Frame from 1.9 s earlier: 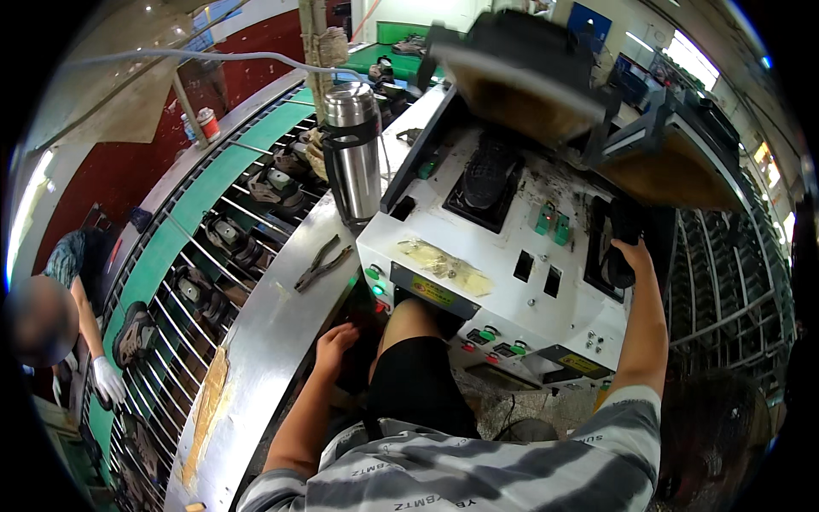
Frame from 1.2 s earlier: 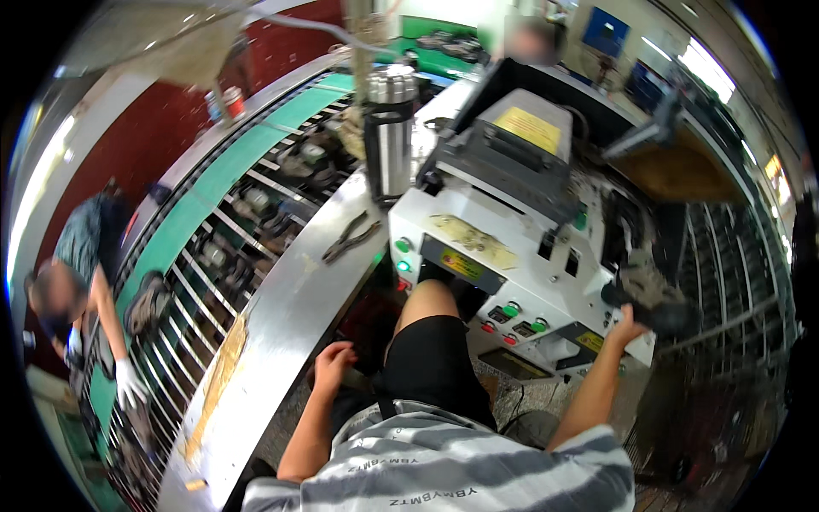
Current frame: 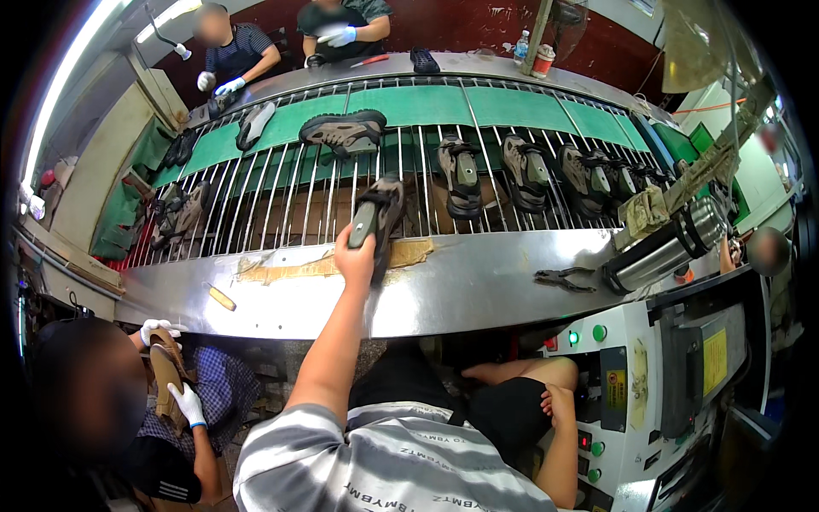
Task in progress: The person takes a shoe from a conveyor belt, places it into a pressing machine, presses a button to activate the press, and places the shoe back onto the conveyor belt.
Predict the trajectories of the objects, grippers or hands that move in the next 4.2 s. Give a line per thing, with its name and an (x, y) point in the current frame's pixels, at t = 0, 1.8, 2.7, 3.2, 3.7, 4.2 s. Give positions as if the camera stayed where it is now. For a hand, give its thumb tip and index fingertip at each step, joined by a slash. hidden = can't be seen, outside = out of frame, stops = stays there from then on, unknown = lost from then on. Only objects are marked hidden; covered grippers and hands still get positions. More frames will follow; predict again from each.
brown and black hiking shoe on green last: (377, 224) (418, 183) stops
brown and black hiking shoe on green last: (343, 132) (330, 239) outside (684, 483) stops
left hand: (368, 236)/(355, 225) (274, 203)/(285, 213) (534, 455)/(544, 452) (540, 439)/(541, 440) (542, 451)/(541, 448) (571, 480)/(568, 479)
right hand: (549, 384)/(544, 396) (512, 347)/(474, 343) outside (696, 476)/(705, 474) (677, 500)/(680, 504) outside

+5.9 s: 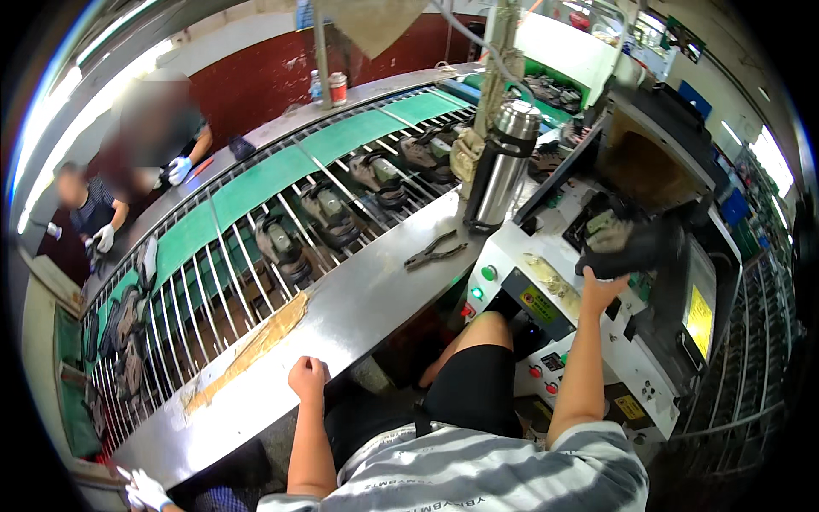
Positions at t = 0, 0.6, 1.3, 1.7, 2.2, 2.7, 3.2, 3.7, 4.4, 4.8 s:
brown and black hiking shoe on green last: (627, 247) (317, 329) (242, 280) (248, 270) stops
brown and black hiking shoe on green last: hidden (127, 314) (127, 314) (127, 314) (129, 321) (127, 302) (339, 380) (444, 383) (441, 368) (432, 375)
left hand: (311, 360)/(312, 362) (298, 354)/(320, 320) (239, 259)/(232, 258) (194, 287)/(193, 297) (137, 332)/(145, 340) (114, 294)/(123, 302) (284, 363)/(294, 366) (422, 373)/(413, 353) (419, 391)/(411, 383) (385, 376)/(384, 369)
right hand: (590, 266)/(629, 269) (401, 339)/(388, 318) (407, 367)/(404, 360) (365, 347)/(364, 345) (333, 366)/(332, 366) (323, 364)/(326, 362) (391, 360)/(350, 383) (478, 374)/(431, 380) (474, 372)/(424, 363) (468, 375)/(418, 369)

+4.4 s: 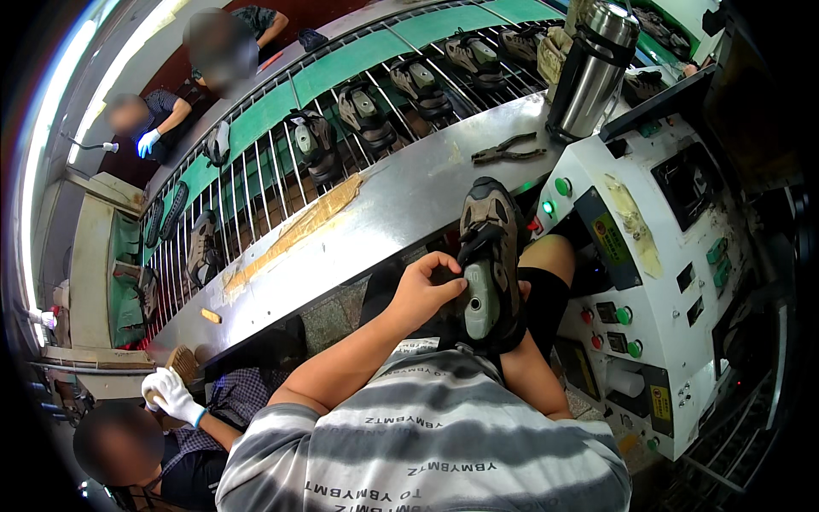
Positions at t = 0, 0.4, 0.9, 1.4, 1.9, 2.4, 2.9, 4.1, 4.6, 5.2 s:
brown and black hiking shoe on green last: hidden hidden hidden (750, 310) (750, 313) (750, 316) (750, 318) (697, 302) (263, 266) (280, 207)
brown and black hiking shoe on green last: (491, 264) (480, 269) (465, 277) (656, 238) (705, 182) (696, 173) (700, 171) hidden hidden hidden
left hand: (463, 286)/(458, 274) (430, 259)/(430, 250) (435, 247)/(435, 238) (409, 245)/(406, 238) (378, 237)/(376, 239) (372, 226)/(389, 227) (547, 184)/(565, 195) (492, 306)/(502, 262) (257, 296)/(251, 287) (273, 210)/(261, 212)
right hand: (528, 283)/(479, 259) (521, 284)/(471, 263) (499, 297)/(460, 273) (678, 283)/(663, 237) (718, 167)/(724, 181) (701, 169)/(717, 180) (738, 314)/(754, 314) (679, 331)/(679, 300) (401, 283)/(394, 259) (445, 326)/(448, 322)

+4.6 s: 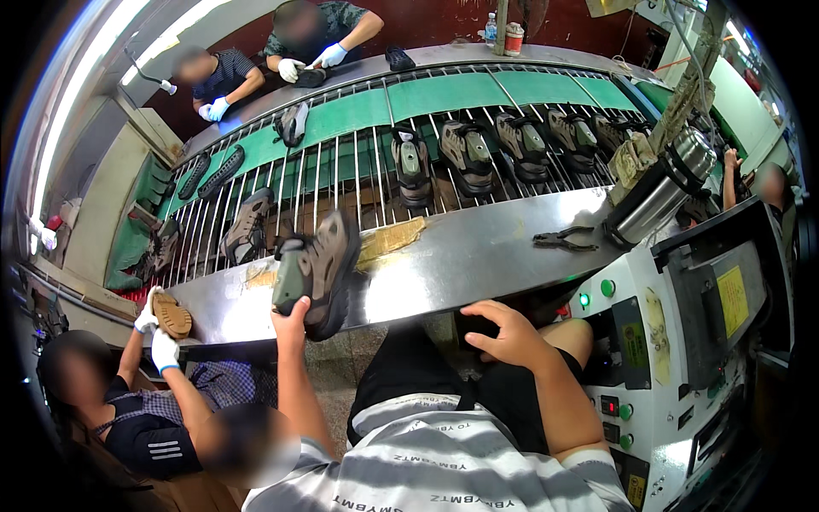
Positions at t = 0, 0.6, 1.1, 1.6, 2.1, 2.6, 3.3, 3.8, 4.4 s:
brown and black hiking shoe on green last: (320, 271) (351, 218) (374, 166) (382, 170) stops
left hand: (304, 299)/(297, 287) (344, 220)/(328, 216) (377, 187)/(355, 177) (381, 233)/(365, 212) (376, 224)/(374, 213) (385, 230)/(375, 219) (393, 241)/(381, 226) stops
right hand: (471, 337)/(468, 313) (461, 376)/(463, 373) (457, 459)/(458, 461) (432, 444)/(432, 446) (447, 378)/(449, 381) (570, 383)/(571, 381) (537, 428)/(540, 426) (534, 420)/(539, 420) (531, 406)/(535, 406)

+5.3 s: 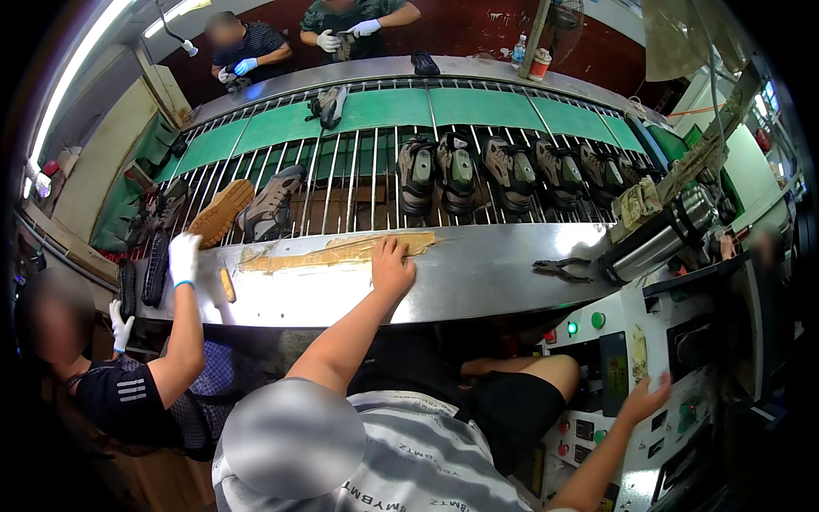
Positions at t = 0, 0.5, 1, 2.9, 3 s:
brown and black hiking shoe on green last: (692, 346) (695, 345) (719, 363) (366, 184) (366, 184)
left hand: (408, 260)/(404, 245) (408, 265)/(404, 251) (404, 264)/(400, 252) (281, 195)/(279, 205) (267, 199)/(266, 213)
right hand: (652, 378)/(666, 373) (706, 323)/(712, 339) (692, 358)/(708, 383) (422, 270)/(425, 269) (421, 270)/(425, 269)

